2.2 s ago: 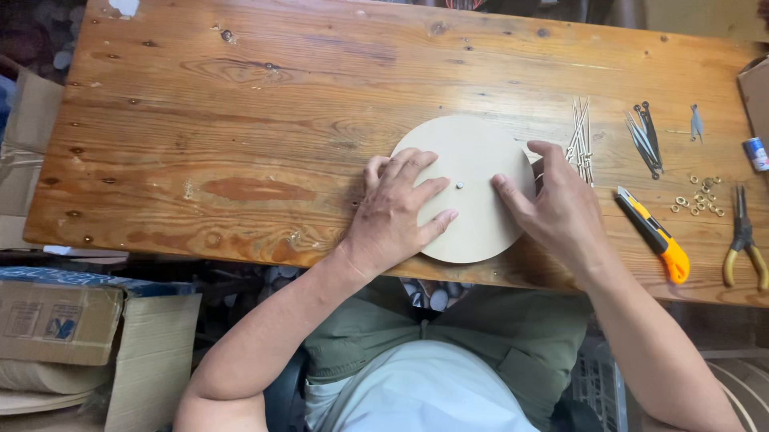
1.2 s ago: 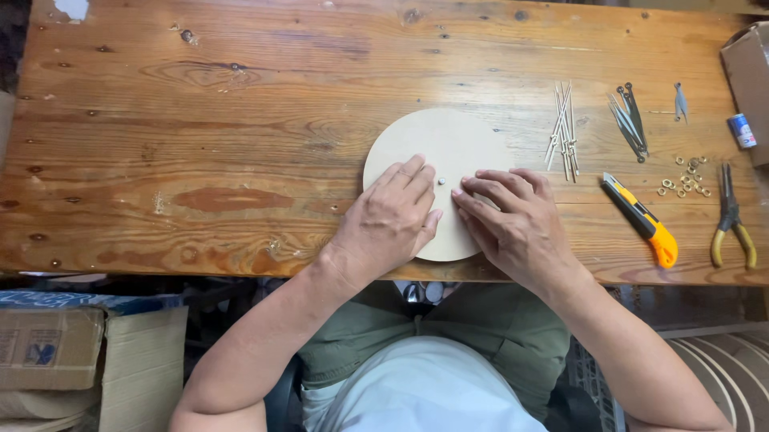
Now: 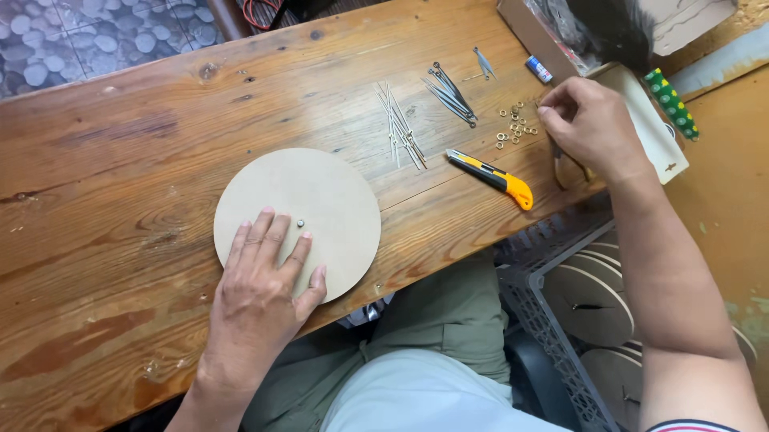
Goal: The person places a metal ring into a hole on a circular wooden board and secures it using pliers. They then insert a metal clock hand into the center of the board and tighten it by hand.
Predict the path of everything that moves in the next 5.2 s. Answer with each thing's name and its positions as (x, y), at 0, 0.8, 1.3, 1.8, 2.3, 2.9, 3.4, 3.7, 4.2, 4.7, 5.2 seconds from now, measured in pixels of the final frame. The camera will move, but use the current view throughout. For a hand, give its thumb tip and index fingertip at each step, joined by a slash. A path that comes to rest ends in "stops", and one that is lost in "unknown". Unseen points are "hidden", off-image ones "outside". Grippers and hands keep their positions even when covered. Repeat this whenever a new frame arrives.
brass washer ring: hidden hidden (517, 134) (519, 127) (434, 165) (297, 226) (292, 231) (295, 225) (301, 226) stops
right hand: (546, 112)/(545, 110) (530, 136)/(528, 132) (524, 137)/(521, 130) (523, 132)/(526, 126) (487, 122)/(487, 115) (298, 234)/(287, 225) (295, 238)/(280, 222) (293, 230)/(293, 228) (305, 227)/(303, 223) (334, 227)/(330, 224) (507, 153)/(512, 154)

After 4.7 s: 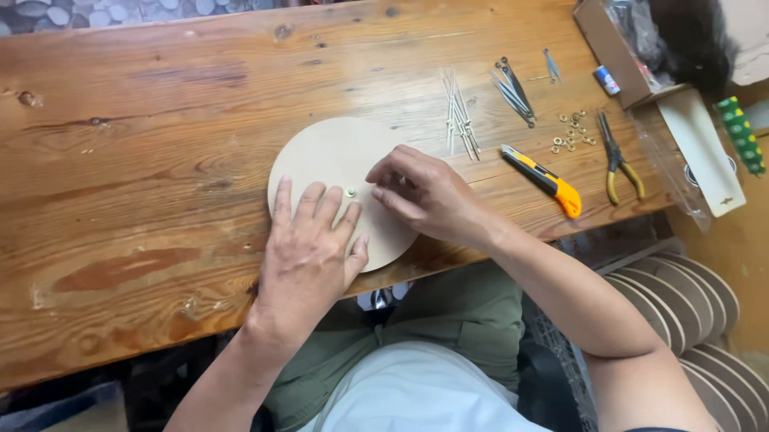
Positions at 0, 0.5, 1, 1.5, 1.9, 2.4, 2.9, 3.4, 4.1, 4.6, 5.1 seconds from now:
small brass nut: hidden hidden hidden (543, 127) (479, 145) (322, 189) hidden hidden hidden hidden hidden
left hand: (364, 237)/(358, 202) (349, 237)/(338, 205) (352, 235)/(334, 204) (350, 237)/(331, 207) (351, 235)/(327, 208) (343, 231)/(327, 200) (341, 228)/(325, 207) (335, 229)/(326, 192) (338, 231)/(327, 196) (336, 229)/(326, 191) (334, 232)/(331, 196)
right hand: (374, 190)/(372, 187) (549, 140)/(554, 141) (541, 139)/(548, 138) (546, 135)/(556, 133) (487, 134)/(491, 129) (334, 190)/(314, 171) (344, 183)/(321, 170) (334, 197)/(304, 176) (329, 193)/(298, 179) (325, 198)/(295, 183) (313, 199)/(310, 192)

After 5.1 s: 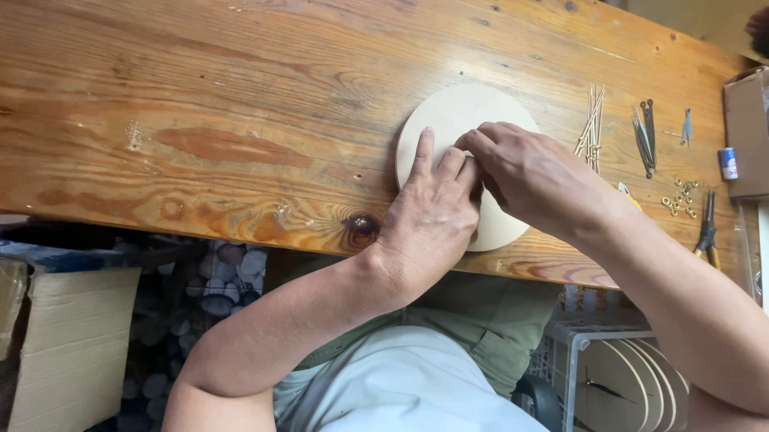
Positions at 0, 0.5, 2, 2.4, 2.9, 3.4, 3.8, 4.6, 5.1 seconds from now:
left hand: (464, 206)/(474, 171) (461, 207)/(468, 184) (473, 223)/(462, 194) (473, 225)/(462, 192) (463, 207)/(466, 193) (459, 207)/(461, 204) (471, 221)/(457, 199) (466, 215)/(456, 198) (471, 225)/(459, 193)
right hand: (470, 166)/(466, 158) (472, 170)/(461, 163) (487, 173)/(489, 165) (483, 172)/(489, 163) (495, 168)/(489, 154) (481, 175)/(493, 176) (480, 172)/(485, 156) (487, 175)/(488, 167) (484, 175)/(481, 159)

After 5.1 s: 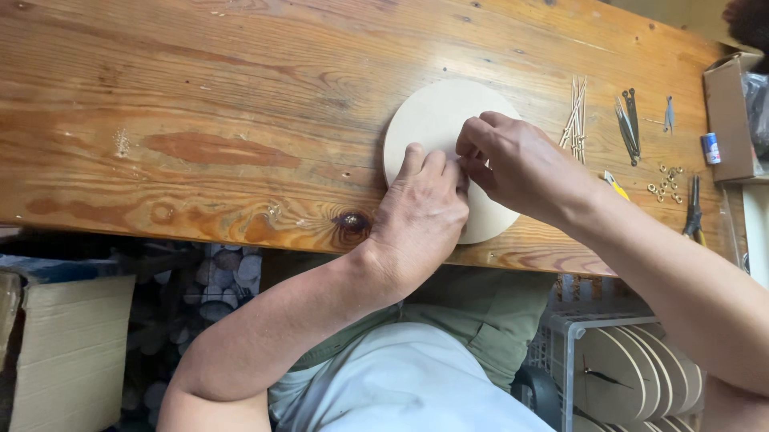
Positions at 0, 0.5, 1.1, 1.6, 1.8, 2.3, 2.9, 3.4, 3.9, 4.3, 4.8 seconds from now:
left hand: (461, 219)/(447, 188) (453, 206)/(446, 191) (463, 216)/(451, 188) (456, 213)/(450, 188) (455, 213)/(449, 191) (450, 206)/(446, 193) (447, 207)/(440, 201) (447, 206)/(442, 202) (457, 213)/(449, 192) (462, 254)/(450, 207) (460, 244)/(452, 207)
right hand: (471, 169)/(467, 154) (478, 169)/(481, 158) (476, 165)/(479, 161) (464, 163)/(467, 159) (468, 165)/(470, 159) (477, 163)/(478, 157) (484, 164)/(484, 157) (474, 171)/(473, 166) (484, 171)/(488, 153) (476, 171)/(479, 154) (471, 165)/(474, 158)

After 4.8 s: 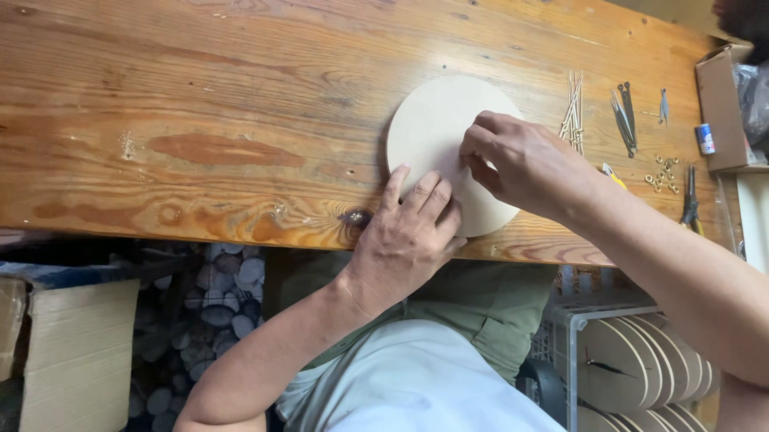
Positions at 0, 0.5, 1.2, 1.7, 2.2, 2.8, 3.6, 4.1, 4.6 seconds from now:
yellow-handled needle-nose pliers: (691, 206) (691, 206) (691, 206) outside outside (734, 219) (574, 173) (568, 168) (562, 164)
left hand: (463, 239)/(455, 202) (467, 241)/(459, 204) (476, 251)/(467, 217) (492, 232)/(481, 198) (485, 225)/(477, 208) (484, 222)/(473, 201) (462, 192)/(449, 165) (468, 168)/(477, 147) (474, 161)/(477, 154)
right hand: (472, 161)/(475, 154) (478, 167)/(471, 156) (689, 220)/(693, 218) (676, 219)/(690, 230) (692, 220)/(701, 224) (604, 229)/(617, 245) (527, 192)/(555, 200) (519, 190)/(548, 191) (520, 185)/(544, 181)

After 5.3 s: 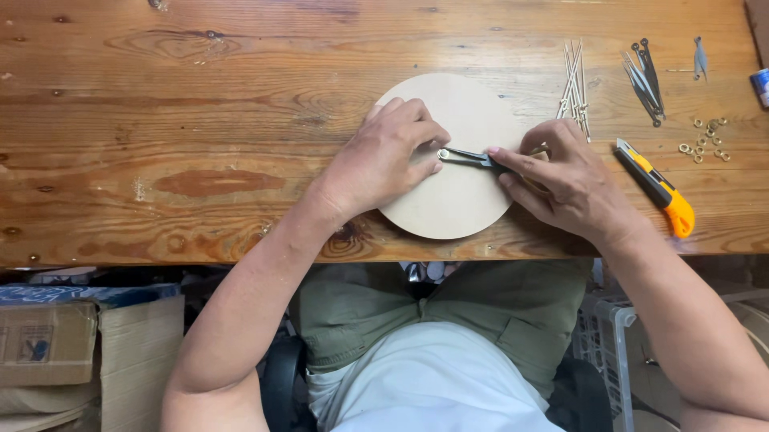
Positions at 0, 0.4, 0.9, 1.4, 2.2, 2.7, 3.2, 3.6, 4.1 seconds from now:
yellow-handled needle-nose pliers: (494, 162) (493, 161) (493, 161) (491, 161) (490, 167) (485, 178) (483, 180) (499, 169) (501, 164)
left hand: (436, 165)/(443, 151) (424, 175)/(428, 147) (415, 255)/(405, 123) (414, 249)/(400, 122) (415, 245)/(390, 119) (424, 243)/(389, 124) (448, 245)/(391, 139) (433, 245)/(388, 132) (427, 244)/(390, 132)
right hand: (502, 176)/(488, 154) (501, 177)/(489, 157) (503, 171)/(490, 149) (503, 170)/(488, 149) (501, 177)/(490, 157) (496, 187)/(492, 170) (494, 189)/(492, 171) (502, 187)/(523, 167) (507, 175)/(538, 181)

